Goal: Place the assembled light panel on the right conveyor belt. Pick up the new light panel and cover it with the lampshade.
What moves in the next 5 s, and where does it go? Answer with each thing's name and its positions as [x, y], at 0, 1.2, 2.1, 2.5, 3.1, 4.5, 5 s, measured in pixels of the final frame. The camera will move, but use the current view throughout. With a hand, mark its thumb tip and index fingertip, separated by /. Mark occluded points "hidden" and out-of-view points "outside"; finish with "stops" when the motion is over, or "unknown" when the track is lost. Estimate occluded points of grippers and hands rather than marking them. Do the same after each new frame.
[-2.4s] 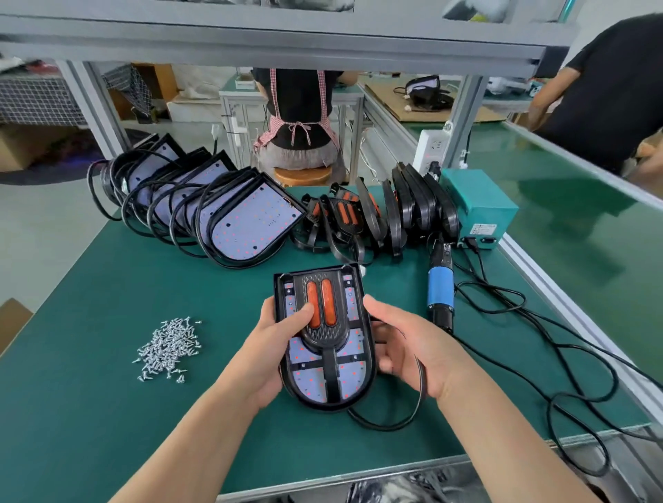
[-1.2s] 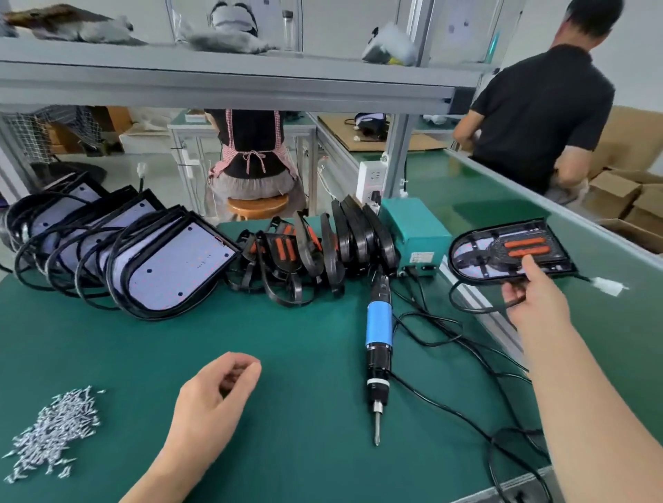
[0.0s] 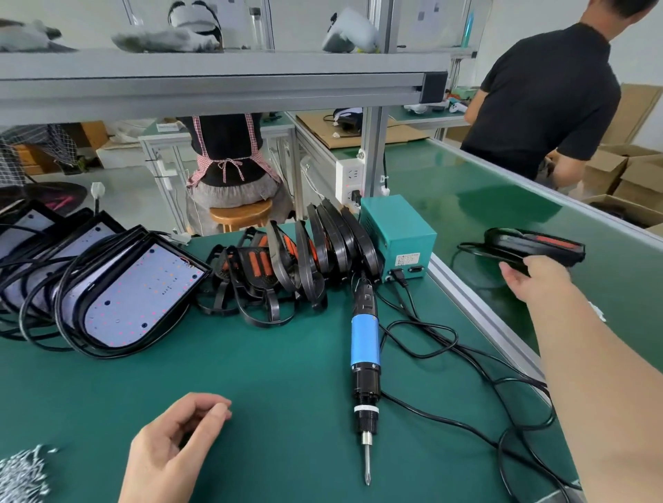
light panel with black and orange cover: [534, 247] [484, 253] stops
white LED panel in black housing with cable: [140, 294] [140, 294] [153, 289] [189, 347] [210, 389] [221, 403] [227, 408]
black lampshade with two orange strips: [259, 277] [252, 277] [252, 274] [253, 276] [236, 294] [201, 389] [224, 386]
left hand: [225, 410]/[235, 408] [193, 380]/[195, 381] [99, 283]/[87, 297] [138, 363]/[137, 380] [171, 427]/[170, 433] [198, 428]/[201, 416] [189, 440]/[193, 433]
right hand: [524, 263]/[527, 266] [244, 350]/[248, 329] [253, 344]/[246, 322] [259, 336]/[250, 324] [251, 345]/[232, 339] [222, 427]/[223, 393] [255, 351]/[265, 319]

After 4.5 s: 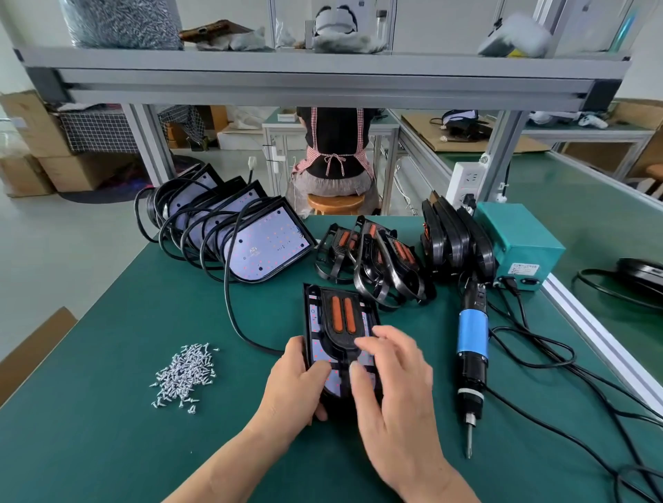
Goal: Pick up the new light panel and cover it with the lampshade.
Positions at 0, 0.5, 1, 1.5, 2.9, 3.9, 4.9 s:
white LED panel in black housing with cable: [342, 351] [344, 356] [350, 365] stops
black lampshade with two orange strips: [343, 330] [346, 337] [352, 346] [350, 344] [351, 341] [357, 347] [357, 347]
blue and black electric screwdriver: [472, 335] [472, 335] [472, 335] [472, 335] [472, 335] hidden [500, 329]
left hand: [325, 363]/[323, 356] [314, 372]/[316, 367] [262, 306]/[228, 284] [254, 282]/[262, 262] [273, 302]/[301, 290] [235, 326]/[235, 326] [340, 318]/[347, 318]
right hand: [358, 363]/[356, 339] [371, 317]/[379, 293] [377, 336]/[384, 300] [377, 335]/[381, 303] [377, 331]/[386, 301] [416, 304]/[431, 285] [479, 300]/[500, 303]

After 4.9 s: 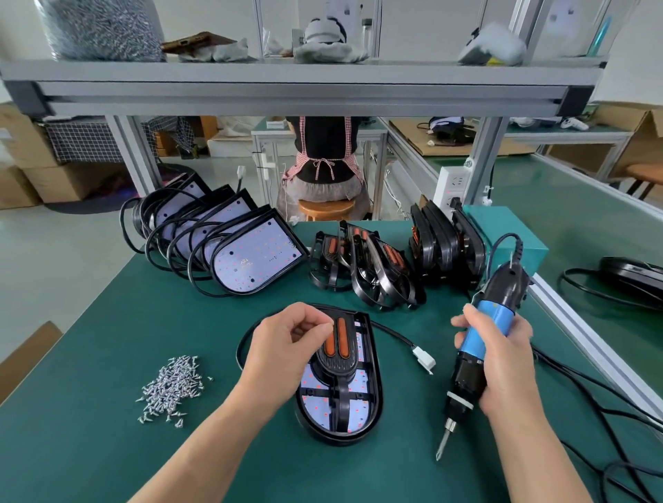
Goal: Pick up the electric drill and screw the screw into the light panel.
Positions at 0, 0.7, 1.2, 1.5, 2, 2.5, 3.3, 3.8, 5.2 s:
blue and black electric screwdriver: [486, 332] [505, 296] [494, 291] [495, 292] [492, 295] [483, 288] [440, 243] [430, 246] [476, 252]
small silver screw: [333, 325] [346, 333] [348, 330] [350, 331] [354, 331] [351, 337] [370, 328] [368, 330] hidden
left hand: [327, 327]/[334, 326] [338, 335]/[348, 330] [342, 329]/[353, 327] [345, 334]/[352, 329] [350, 335]/[356, 328] [341, 324]/[316, 274] [348, 353]/[320, 318] stops
right hand: [465, 304]/[486, 306] [514, 245]/[507, 257] [493, 243]/[491, 260] [496, 244]/[491, 259] [491, 252]/[489, 262] [485, 244]/[483, 255] [427, 211]/[434, 224] [413, 216]/[419, 230] [456, 213]/[466, 223]

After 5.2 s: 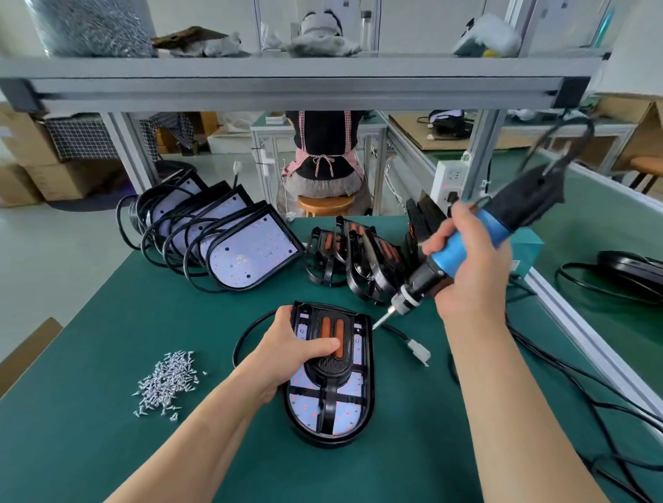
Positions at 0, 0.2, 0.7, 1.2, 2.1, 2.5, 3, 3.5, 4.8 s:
blue and black electric screwdriver: [467, 245] [469, 301] [458, 326] [458, 326] [471, 327] [474, 328] [474, 327] [473, 327] [479, 307]
left hand: [342, 345]/[314, 315] [344, 343]/[318, 315] [215, 350]/[217, 350] [206, 367]/[207, 367] [359, 363]/[373, 350] [363, 366]/[378, 353] [365, 364]/[380, 352] [364, 364]/[379, 351] [326, 338]/[286, 311]
right hand: [448, 206]/[458, 216] [466, 259]/[466, 275] [465, 286]/[455, 302] [464, 287]/[454, 302] [476, 291]/[469, 304] [478, 291]/[474, 306] [478, 291]/[474, 306] [474, 292]/[473, 306] [471, 269]/[476, 283]

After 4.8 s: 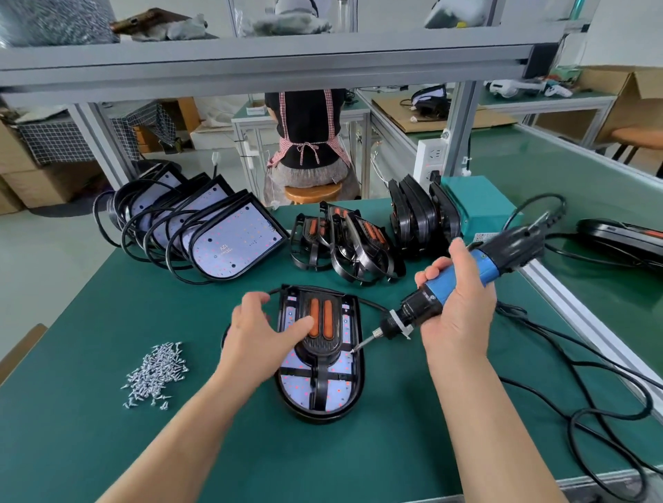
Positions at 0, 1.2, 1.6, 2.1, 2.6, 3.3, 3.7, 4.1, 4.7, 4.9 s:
blue and black electric screwdriver: [458, 278] [398, 272] [392, 274] [386, 281] [425, 265] [441, 311] [440, 313] [441, 314] [426, 287] [423, 279]
small silver screw: [352, 352] [340, 371] [338, 368] hidden hidden hidden hidden hidden hidden hidden
small silver screw: hidden hidden hidden hidden hidden hidden [174, 404] [220, 388] [299, 360] [304, 354]
left hand: [311, 320]/[272, 297] [328, 336]/[308, 320] [327, 335]/[309, 319] [326, 336]/[307, 321] [327, 336]/[314, 323] [170, 386]/[168, 388] [155, 410]/[170, 404] [172, 404]/[170, 403] [295, 367]/[291, 341] [304, 363]/[298, 337]
right hand: [449, 242]/[454, 255] [369, 242]/[379, 249] [362, 251]/[374, 255] [348, 272]/[356, 262] [394, 246]/[400, 230] [435, 274]/[430, 284] [437, 277]/[430, 286] [437, 277]/[432, 286] [423, 243]/[420, 256] [420, 232]/[417, 247]

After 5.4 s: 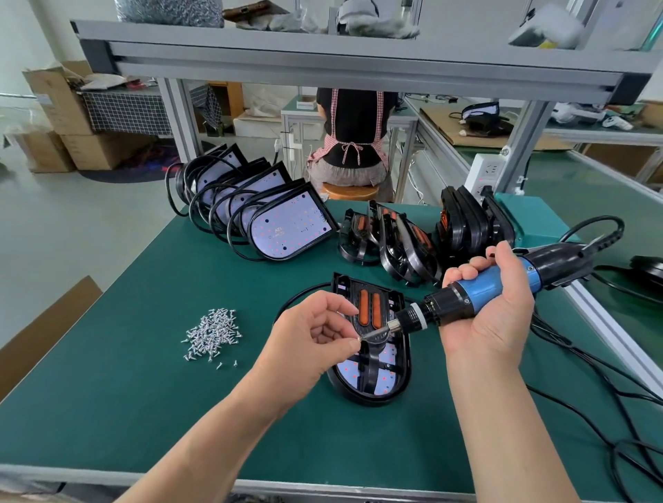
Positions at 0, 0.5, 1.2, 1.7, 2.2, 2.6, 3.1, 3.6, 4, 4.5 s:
blue and black electric screwdriver: [491, 285] [494, 290] [491, 298] [480, 270] [427, 256] [419, 253] [415, 256] [413, 259] [409, 260] [416, 265]
small silver screw: [360, 339] [364, 342] [366, 343] [360, 335] [352, 344] [349, 345] [347, 347] [347, 345] [345, 347] hidden
left hand: [359, 343]/[357, 315] [360, 347]/[362, 318] [357, 344]/[370, 321] [317, 301]/[320, 294] [359, 310]/[350, 321] [359, 311]/[341, 325] [361, 310]/[340, 326] [358, 308]/[339, 318] [358, 310]/[341, 317] [364, 310]/[338, 319]
right hand: [491, 242]/[489, 256] [493, 247]/[492, 260] [485, 260]/[488, 272] [468, 231]/[476, 241] [401, 227]/[412, 231] [390, 224]/[403, 230] [386, 227]/[398, 232] [383, 235]/[397, 239] [376, 246]/[392, 248] [381, 245]/[394, 241]

